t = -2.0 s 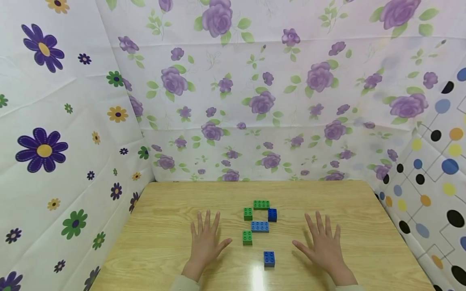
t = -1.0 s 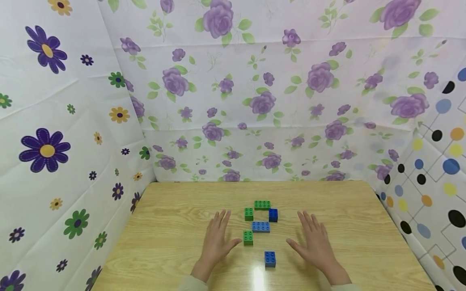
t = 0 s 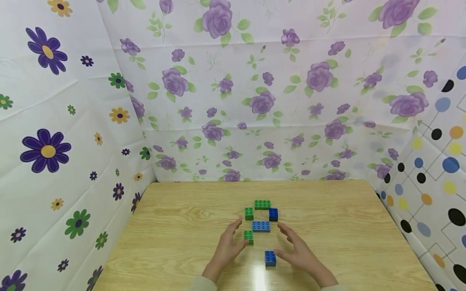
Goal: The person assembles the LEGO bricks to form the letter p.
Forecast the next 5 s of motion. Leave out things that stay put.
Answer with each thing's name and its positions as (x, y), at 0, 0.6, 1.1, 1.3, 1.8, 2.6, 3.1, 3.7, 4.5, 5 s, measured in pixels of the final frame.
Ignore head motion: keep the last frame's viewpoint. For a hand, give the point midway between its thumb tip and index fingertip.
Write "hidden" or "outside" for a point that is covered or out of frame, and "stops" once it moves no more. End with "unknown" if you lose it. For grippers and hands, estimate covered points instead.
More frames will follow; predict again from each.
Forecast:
blue 2x3 brick: (270, 258) (270, 258) (270, 258) (270, 258) (270, 258) (269, 247) (265, 240) stops
right hand: (272, 233) (267, 244) (265, 252) (265, 253) (267, 253) (266, 242) (262, 236) stops

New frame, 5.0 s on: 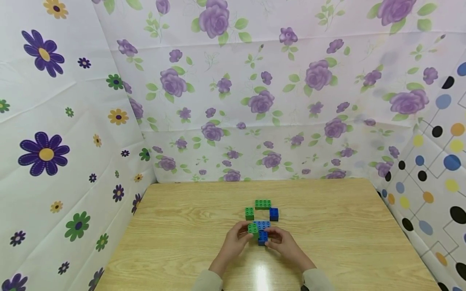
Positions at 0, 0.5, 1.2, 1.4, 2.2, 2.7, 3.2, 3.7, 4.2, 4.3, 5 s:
green 2x3 brick: (253, 230) (259, 232) stops
left hand: (249, 226) (254, 227) (256, 228) stops
right hand: (261, 234) (261, 233) (262, 233) (261, 233) (261, 233) (261, 234) (261, 235) (261, 234) (267, 229) (269, 225) (265, 221)

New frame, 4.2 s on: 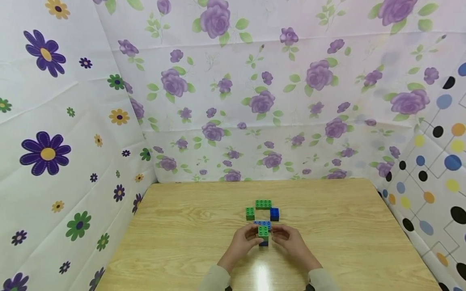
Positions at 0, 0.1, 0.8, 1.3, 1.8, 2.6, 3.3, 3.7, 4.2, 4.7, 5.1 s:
right hand: (268, 229) (269, 225) (265, 221) (265, 221) (264, 223) (268, 221) (271, 215) (273, 216) (272, 222) (269, 225) (267, 225)

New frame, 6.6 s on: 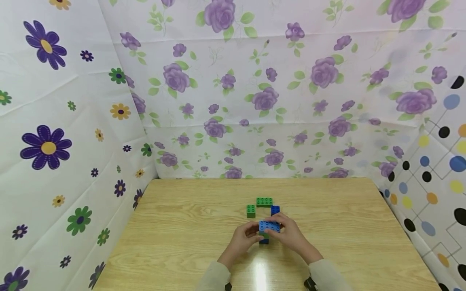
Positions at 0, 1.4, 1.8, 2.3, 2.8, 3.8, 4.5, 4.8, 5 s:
right hand: (261, 223) (261, 223) (260, 223) (260, 224) (261, 218) (254, 202) (247, 205) stops

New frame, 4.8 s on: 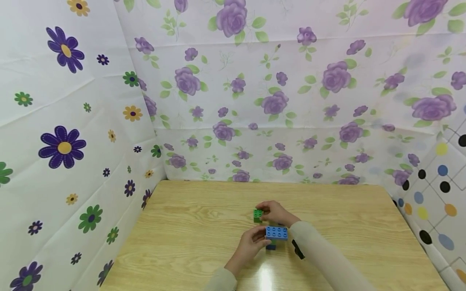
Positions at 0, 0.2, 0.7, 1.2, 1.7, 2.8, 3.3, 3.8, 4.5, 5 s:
green 2x2 brick: (258, 216) (258, 216) (258, 215) (259, 212) (262, 210) (271, 216) (272, 225) stops
right hand: (255, 210) (254, 212) (254, 211) (255, 208) (259, 206) (268, 211) (269, 218) (269, 222) stops

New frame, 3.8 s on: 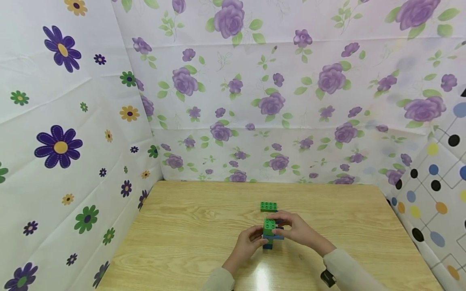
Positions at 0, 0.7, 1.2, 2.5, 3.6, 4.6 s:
right hand: (266, 221) (264, 222) (265, 222) (265, 222) (279, 209) (276, 210)

